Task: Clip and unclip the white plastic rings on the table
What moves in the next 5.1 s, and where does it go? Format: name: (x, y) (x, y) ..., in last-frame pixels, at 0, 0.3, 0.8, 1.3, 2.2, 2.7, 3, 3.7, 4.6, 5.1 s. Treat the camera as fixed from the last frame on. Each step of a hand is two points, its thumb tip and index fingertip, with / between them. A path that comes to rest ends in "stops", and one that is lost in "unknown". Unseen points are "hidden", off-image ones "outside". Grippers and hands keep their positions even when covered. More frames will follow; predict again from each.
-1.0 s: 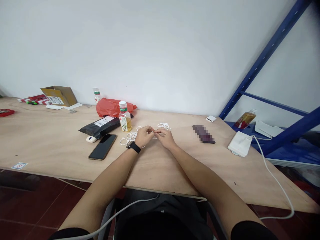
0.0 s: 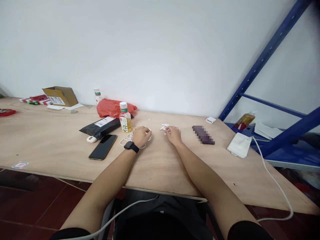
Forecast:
white plastic ring: (165, 128) (164, 125) (153, 132) (152, 132) hidden hidden hidden hidden hidden hidden
white plastic ring: hidden hidden hidden hidden (162, 132) (152, 130) (151, 132) (149, 132) hidden hidden
white plastic ring: hidden hidden hidden hidden hidden (170, 134) (170, 134) (170, 134) (156, 133) (156, 133)
left hand: (150, 131)/(150, 134) (151, 130)/(152, 132) (150, 130)/(152, 128) (150, 131)/(153, 130) (147, 131)/(150, 128) (149, 129)/(151, 126) (150, 131)/(151, 129) (146, 130)/(150, 129) (154, 133)/(156, 131) (154, 134)/(156, 131)
right hand: (166, 130)/(165, 130) (166, 127)/(165, 127) (154, 137)/(151, 139) (154, 138)/(152, 140) (162, 134)/(160, 133) (154, 136)/(151, 136) (154, 138)/(151, 138) (152, 139)/(147, 138) (159, 132)/(159, 133) (157, 134)/(159, 135)

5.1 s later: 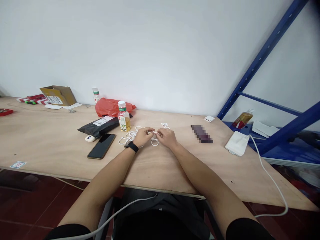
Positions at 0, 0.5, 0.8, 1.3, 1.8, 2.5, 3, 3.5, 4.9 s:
white plastic ring: hidden hidden (166, 128) (157, 128) (152, 130) (151, 134) hidden hidden hidden
white plastic ring: hidden hidden hidden hidden hidden hidden (164, 128) (161, 130) (154, 132)
left hand: (153, 133)/(155, 130) (150, 133)/(154, 133) (147, 132)/(150, 132) (149, 129)/(151, 126) (151, 130)/(152, 128) (148, 130)/(150, 128) (147, 131)/(148, 130) (149, 131)/(151, 130) (152, 132)/(154, 130)
right hand: (156, 133)/(157, 134) (154, 134)/(155, 135) (165, 130)/(166, 123) (158, 132)/(157, 132) (153, 137)/(152, 136) (149, 140)/(151, 137) (164, 131)/(162, 128) (163, 130)/(161, 129) (156, 133)/(157, 135)

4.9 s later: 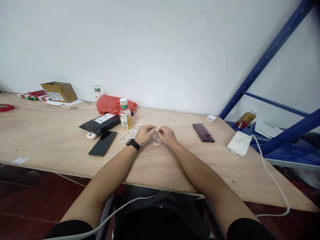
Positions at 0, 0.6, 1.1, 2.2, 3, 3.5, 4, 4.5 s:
pile of white plastic rings: (131, 135) (131, 135) (131, 135) (131, 135) (149, 134) (151, 136) (150, 139) (152, 138)
white plastic ring: hidden (163, 128) (157, 125) (154, 131) hidden hidden hidden hidden
left hand: (153, 131)/(156, 128) (147, 128)/(151, 128) (150, 128)/(153, 125) (150, 129)/(153, 129) (152, 138)/(144, 125) (155, 138)/(153, 130) (151, 128)/(148, 126) (151, 134)/(143, 129)
right hand: (157, 132)/(158, 133) (163, 129)/(162, 127) (160, 127)/(159, 128) (154, 131)/(152, 130) (160, 140)/(160, 129) (156, 144)/(156, 129) (156, 146)/(156, 130) unknown

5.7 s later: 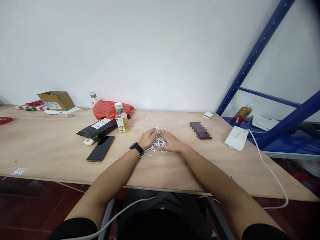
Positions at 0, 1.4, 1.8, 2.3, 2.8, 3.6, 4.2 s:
pile of white plastic rings: (157, 143) (162, 150) (162, 153) stops
white plastic ring: hidden hidden (160, 140) (159, 133) (158, 133) (157, 134) hidden
left hand: (159, 131)/(160, 131) (159, 137)/(159, 139) (158, 139)/(160, 138) (158, 134)/(158, 132) (158, 132)/(159, 133) (157, 131)/(158, 132) (151, 136)/(154, 134)
right hand: (158, 150)/(156, 131) (163, 137)/(159, 137) (164, 139)/(160, 139) (160, 132)/(159, 133) (159, 132)/(158, 132) (157, 133)/(157, 135) (159, 137)/(158, 137)

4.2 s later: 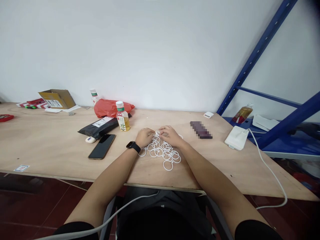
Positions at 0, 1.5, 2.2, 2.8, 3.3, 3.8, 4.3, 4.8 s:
white plastic ring: hidden (158, 136) (158, 132) (159, 131) (165, 129) hidden hidden hidden
left hand: (151, 134)/(155, 133) (158, 134)/(157, 136) (157, 131)/(157, 132) (157, 131)/(158, 130) (154, 138)/(154, 139) (155, 131)/(154, 133) stops
right hand: (160, 136)/(159, 136) (160, 133)/(158, 133) (159, 132)/(158, 132) (162, 129)/(160, 130) (168, 127)/(165, 126) (158, 132)/(157, 131) stops

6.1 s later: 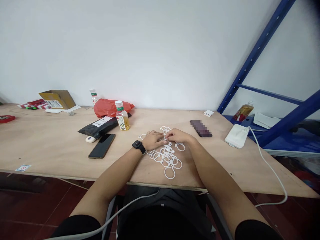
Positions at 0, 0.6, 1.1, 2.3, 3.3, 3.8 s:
white plastic ring: (166, 139) (161, 131) (159, 130) (168, 133) hidden hidden
white plastic ring: hidden hidden hidden (175, 137) (160, 132) (158, 130)
left hand: (167, 142)/(166, 139) (160, 133)/(161, 133) (159, 131)/(160, 131) (162, 140)/(161, 141) (159, 131)/(159, 132) (158, 129)/(158, 130)
right hand: (167, 140)/(165, 141) (160, 133)/(160, 131) (159, 131)/(159, 131) (174, 135)/(173, 135) (160, 130)/(158, 131) (158, 130)/(158, 128)

